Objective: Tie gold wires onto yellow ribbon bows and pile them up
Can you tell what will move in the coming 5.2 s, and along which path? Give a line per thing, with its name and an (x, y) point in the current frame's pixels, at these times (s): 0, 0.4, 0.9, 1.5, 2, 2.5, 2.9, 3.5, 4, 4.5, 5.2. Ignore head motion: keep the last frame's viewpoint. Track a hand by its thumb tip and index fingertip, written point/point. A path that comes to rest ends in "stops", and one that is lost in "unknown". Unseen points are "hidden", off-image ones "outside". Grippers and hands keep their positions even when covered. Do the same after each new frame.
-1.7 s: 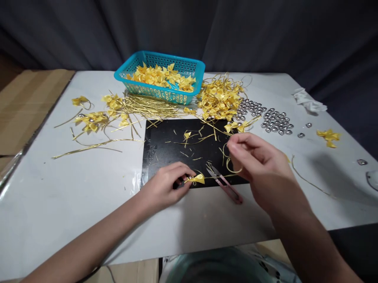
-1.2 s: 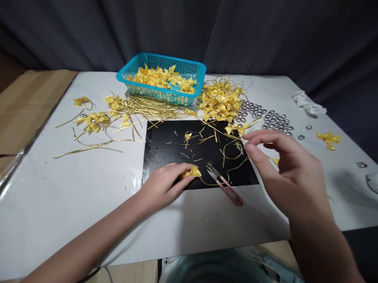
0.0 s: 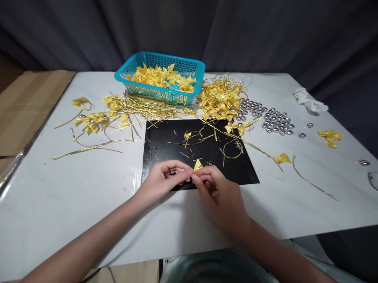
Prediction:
yellow ribbon bow: (197, 167) (194, 169) (196, 167) (184, 156) (191, 165) (196, 177) (194, 173) (184, 159) (186, 162) (189, 169) (191, 174)
gold wire: hidden hidden hidden (198, 176) (214, 161) (199, 157) (195, 152) (196, 172) (193, 177) (194, 184) (200, 159)
left hand: (194, 171)/(194, 174) (190, 168)/(190, 172) (192, 169)/(193, 173) (182, 157)/(182, 160) (187, 165)/(187, 170) (193, 176)/(194, 181) (190, 172)/(190, 177) (181, 157)/(181, 160) (182, 160)/(181, 164) (186, 167)/(187, 173) (189, 171)/(189, 179)
right hand: (196, 177)/(194, 178) (195, 179)/(190, 179) (193, 175)/(194, 177) (210, 175)/(207, 187) (233, 155)/(232, 159) (200, 145)/(202, 149) (199, 138)/(199, 142) (209, 182)/(208, 188) (204, 194)/(206, 203) (210, 198)/(210, 206) (210, 155)/(211, 158)

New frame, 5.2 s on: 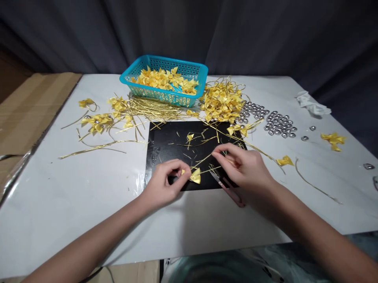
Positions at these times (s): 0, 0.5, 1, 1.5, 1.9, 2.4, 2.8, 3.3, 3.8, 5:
yellow ribbon bow: (194, 175) (188, 166) (193, 169) (194, 169) (197, 175) (196, 178) (196, 172) stops
gold wire: (203, 160) (197, 179) (190, 184) (192, 185) (192, 184) (193, 185) (202, 186) (192, 185) (192, 186) (198, 186)
left hand: (192, 172)/(191, 180) (185, 163)/(184, 168) (189, 166)/(189, 171) (190, 167)/(189, 172) (195, 171)/(193, 175) (194, 175)/(191, 176) (194, 174)/(193, 169) (194, 173)/(195, 170) (193, 173)/(192, 176) (192, 174)/(192, 177)
right hand: (213, 157)/(213, 159) (213, 191)/(202, 187) (206, 198)/(195, 199) (202, 179)/(204, 177) (193, 164)/(193, 168) (193, 166)/(194, 169) (194, 164)/(196, 166) (192, 165)/(195, 167) (191, 165)/(192, 168) (193, 157)/(193, 162)

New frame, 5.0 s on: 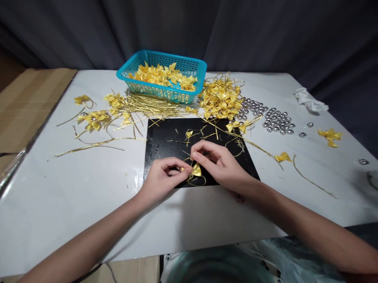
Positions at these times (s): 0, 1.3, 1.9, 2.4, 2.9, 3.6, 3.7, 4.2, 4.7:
yellow ribbon bow: (195, 170) (193, 170) (193, 172) (197, 180) (197, 177) (197, 176) (197, 176) (197, 178) (197, 180)
gold wire: (197, 182) (194, 141) (203, 117) (199, 131) (199, 139) (200, 141) stops
pink thread snips: (237, 197) (237, 197) (237, 197) (237, 197) (237, 197) (232, 179) (234, 175) (229, 167) (227, 169)
left hand: (191, 170)/(191, 173) (190, 171)/(191, 173) (188, 175)/(191, 177) (195, 177)/(196, 181) (194, 174)/(199, 171) (195, 176)/(200, 165) (195, 176)/(200, 165) (195, 180)/(200, 164) (196, 182)/(201, 161)
right hand: (193, 154)/(192, 159) (199, 102)/(200, 105) (229, 35)/(238, 16) (204, 81)/(207, 80) (210, 101)/(213, 102) (234, 184)/(237, 189) (238, 180)/(238, 185) (232, 163)/(233, 174) (220, 169)/(227, 179)

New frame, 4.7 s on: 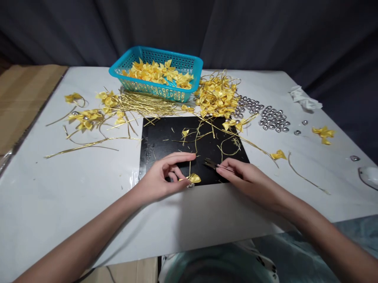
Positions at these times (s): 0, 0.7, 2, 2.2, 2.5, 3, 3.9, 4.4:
pink thread snips: (222, 168) (213, 166) (204, 178) (204, 178) (204, 178) (204, 179) (214, 163) (206, 158)
left hand: (191, 182)/(196, 160) (192, 185)/(197, 162) (192, 186)/(199, 163) (192, 185)/(200, 163) (192, 186)/(200, 164) (192, 185)/(200, 164) (193, 182)/(195, 161) (191, 171)/(189, 164)
right hand: (216, 168)/(224, 178) (207, 168)/(215, 176) (201, 178)/(212, 188) (201, 178)/(212, 188) (200, 179)/(212, 188) (199, 179)/(212, 189) (212, 165)/(217, 166) (195, 178)/(191, 175)

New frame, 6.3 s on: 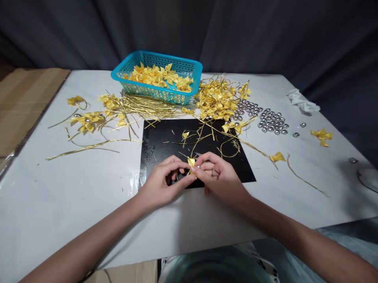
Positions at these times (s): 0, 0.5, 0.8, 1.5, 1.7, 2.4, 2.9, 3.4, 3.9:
yellow ribbon bow: (191, 164) (192, 169) (189, 170) (189, 180) (190, 181) (190, 177) stops
left hand: (194, 176)/(194, 171) (191, 172)/(194, 173) (194, 176)/(195, 175) (196, 185)/(192, 175) (196, 187)/(192, 180) (196, 184)/(189, 180) (191, 173)/(189, 177) (195, 180)/(197, 171) (195, 181)/(194, 165)
right hand: (188, 170)/(197, 167) (191, 168)/(196, 169) (189, 170)/(194, 170) (194, 173)/(196, 177) (192, 174)/(198, 179) (194, 179)/(197, 187) (197, 172)/(197, 183) stops

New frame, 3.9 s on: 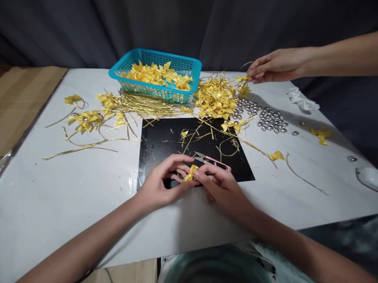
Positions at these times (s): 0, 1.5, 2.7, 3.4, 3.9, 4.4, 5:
yellow ribbon bow: (190, 174) (192, 179) (185, 173) (196, 176) (196, 167) (191, 165) (190, 162)
left hand: (194, 180)/(193, 164) (195, 182)/(198, 171) (177, 165)/(177, 162) (191, 173)/(192, 172) (187, 167)/(188, 164) (182, 165)/(184, 163) (174, 166)/(181, 159)
right hand: (194, 173)/(196, 183) (194, 182)/(198, 183) (188, 182)/(181, 178) (195, 162)/(196, 171) (193, 168)/(196, 167) (194, 172)/(196, 168) (191, 171)/(189, 174)

